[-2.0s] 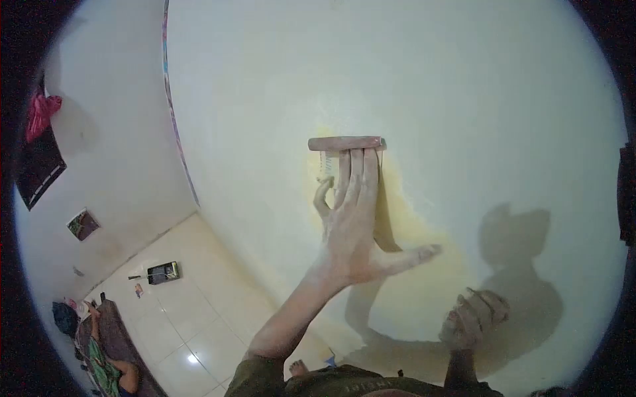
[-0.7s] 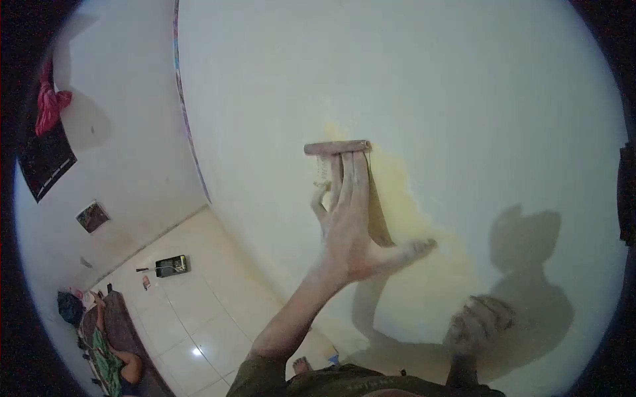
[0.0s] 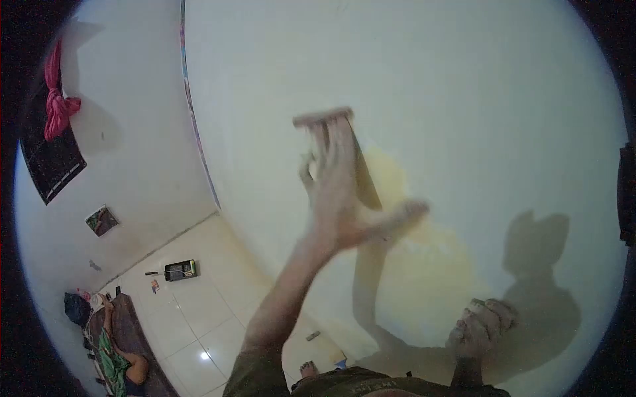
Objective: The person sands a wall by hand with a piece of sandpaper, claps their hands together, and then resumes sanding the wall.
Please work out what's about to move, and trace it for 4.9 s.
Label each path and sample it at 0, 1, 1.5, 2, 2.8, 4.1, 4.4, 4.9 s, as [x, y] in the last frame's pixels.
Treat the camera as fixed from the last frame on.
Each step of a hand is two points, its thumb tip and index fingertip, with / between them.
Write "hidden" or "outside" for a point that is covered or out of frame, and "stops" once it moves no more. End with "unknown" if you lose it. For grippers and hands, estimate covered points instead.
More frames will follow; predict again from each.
folded piece of sandpaper: [323, 119] [315, 113] [304, 112] [292, 103] [315, 126] [389, 229] [436, 319] [404, 396]
left hand: [405, 187]/[327, 106] [397, 197]/[322, 110] [395, 193]/[320, 112] [390, 171]/[305, 101] [401, 204]/[325, 127] [429, 277]/[402, 227] [436, 346]/[446, 323] outside
right hand: [462, 325]/[464, 320] [463, 323]/[469, 315] [462, 322]/[465, 318] [461, 322]/[465, 316] [465, 316]/[466, 309] [439, 379]/[444, 378] outside outside

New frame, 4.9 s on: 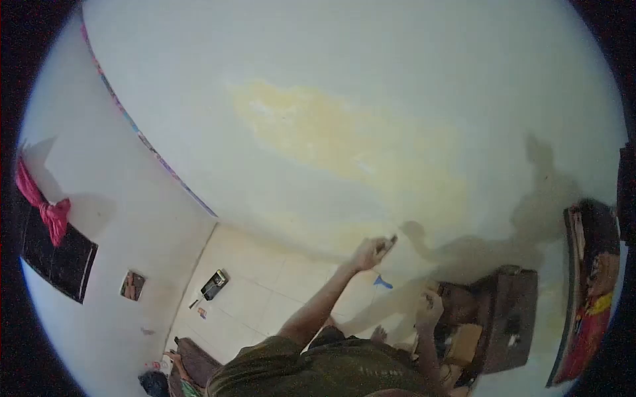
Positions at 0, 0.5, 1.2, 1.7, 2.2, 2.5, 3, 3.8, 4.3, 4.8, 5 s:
folded piece of sandpaper: [391, 241] [283, 311] [242, 297] [294, 256] [337, 227] [321, 190] [304, 180] [328, 184] [353, 191] [365, 193] [347, 184]
left hand: [389, 249]/[388, 248] [284, 302]/[289, 297] [242, 285]/[245, 282] [281, 253]/[283, 242] [266, 195]/[269, 193] [240, 168]/[247, 161] [226, 150]/[240, 149] [232, 170]/[253, 169] [258, 168]/[277, 164] [262, 173]/[280, 170] [263, 172]/[281, 168]
right hand: [423, 296]/[425, 291] [286, 302]/[290, 292] [243, 288]/[249, 292] [297, 255]/[297, 254] [339, 225]/[339, 224] [312, 189]/[330, 190] [292, 176]/[313, 185] [316, 178]/[335, 188] [342, 183]/[361, 194] [351, 185]/[368, 198] [334, 178]/[357, 191]

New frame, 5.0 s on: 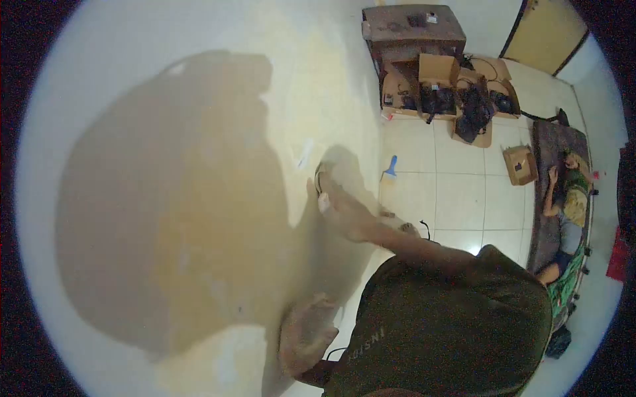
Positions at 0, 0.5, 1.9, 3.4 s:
folded piece of sandpaper: [319, 179] [323, 173] [320, 184] [333, 172]
left hand: [336, 330]/[320, 298] [339, 327]/[319, 300] outside outside/[260, 387]
right hand: [313, 199]/[328, 162] [315, 204]/[329, 165] [311, 206]/[324, 166] [325, 188]/[334, 157]

